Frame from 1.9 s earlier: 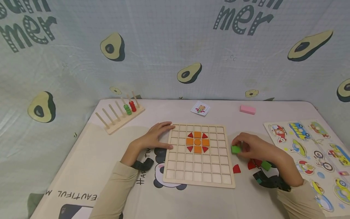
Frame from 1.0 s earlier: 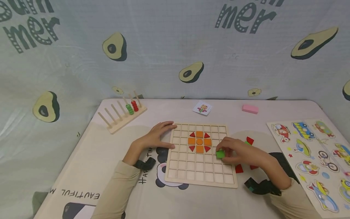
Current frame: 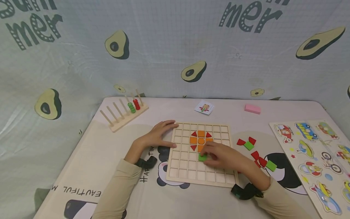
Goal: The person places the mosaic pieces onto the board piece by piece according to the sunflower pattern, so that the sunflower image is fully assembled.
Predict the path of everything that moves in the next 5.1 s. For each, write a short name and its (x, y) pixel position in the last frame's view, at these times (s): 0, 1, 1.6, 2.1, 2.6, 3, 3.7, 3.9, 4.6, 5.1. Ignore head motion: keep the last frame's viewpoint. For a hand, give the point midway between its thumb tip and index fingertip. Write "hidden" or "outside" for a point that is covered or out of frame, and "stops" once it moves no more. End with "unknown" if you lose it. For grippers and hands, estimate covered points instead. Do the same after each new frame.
green square tile: (249, 145) (249, 145) (249, 145) (249, 145) (249, 145) (248, 146) (245, 146) (244, 146) (240, 148) (232, 149)
right hand: (200, 160) (201, 157) (218, 150) (228, 147) (240, 148) (243, 148) (241, 148) (240, 148) (236, 150) (228, 152)

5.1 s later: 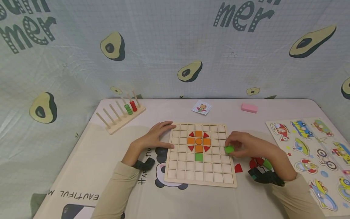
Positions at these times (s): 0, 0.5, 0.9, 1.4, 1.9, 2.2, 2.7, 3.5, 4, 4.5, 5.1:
green square tile: (229, 149) (218, 156) (210, 163) (202, 166) (199, 166) stops
right hand: (226, 152) (215, 159) (207, 167) (200, 170) (199, 169) (199, 169) (207, 159) (224, 143) (233, 142) stops

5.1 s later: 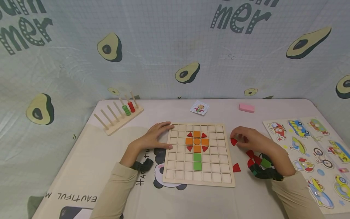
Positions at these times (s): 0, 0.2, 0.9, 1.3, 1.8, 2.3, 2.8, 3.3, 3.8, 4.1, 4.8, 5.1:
red quarter-circle tile: (234, 142) (232, 142) (232, 144) (229, 144) (217, 153) (209, 158) stops
right hand: (232, 142) (230, 143) (230, 145) (226, 146) (214, 155) (207, 160) (205, 161) (206, 161) (208, 157) (216, 149) (235, 141) (239, 141)

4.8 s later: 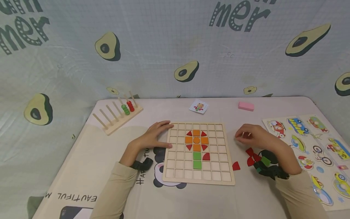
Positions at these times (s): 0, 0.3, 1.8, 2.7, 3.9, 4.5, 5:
red quarter-circle tile: (247, 138) (247, 138) (234, 143) (218, 154) (214, 157) stops
right hand: (234, 140) (239, 139) (231, 144) (215, 156) (212, 159) (217, 153) (231, 147)

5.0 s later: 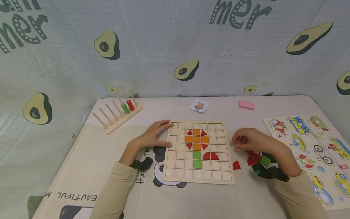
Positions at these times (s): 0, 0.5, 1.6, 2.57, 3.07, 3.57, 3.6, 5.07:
red quarter-circle tile: (250, 152) (250, 152) (246, 149) (239, 147) (230, 148) (215, 154) (214, 154) (188, 155)
right hand: (232, 147) (241, 148) (238, 150) (234, 149) (225, 150) (211, 157) (209, 157) (185, 158)

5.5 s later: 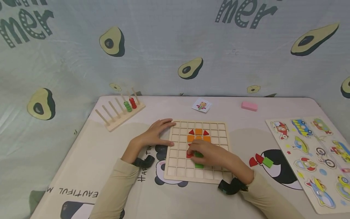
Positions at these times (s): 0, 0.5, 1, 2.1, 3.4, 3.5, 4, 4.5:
red quarter-circle tile: (238, 167) (238, 167) (238, 167) (238, 165) (222, 159) (219, 159) (207, 160) (194, 158)
right hand: (188, 158) (201, 156) (217, 157) (235, 167) (219, 163) (216, 163) (204, 164) (190, 161)

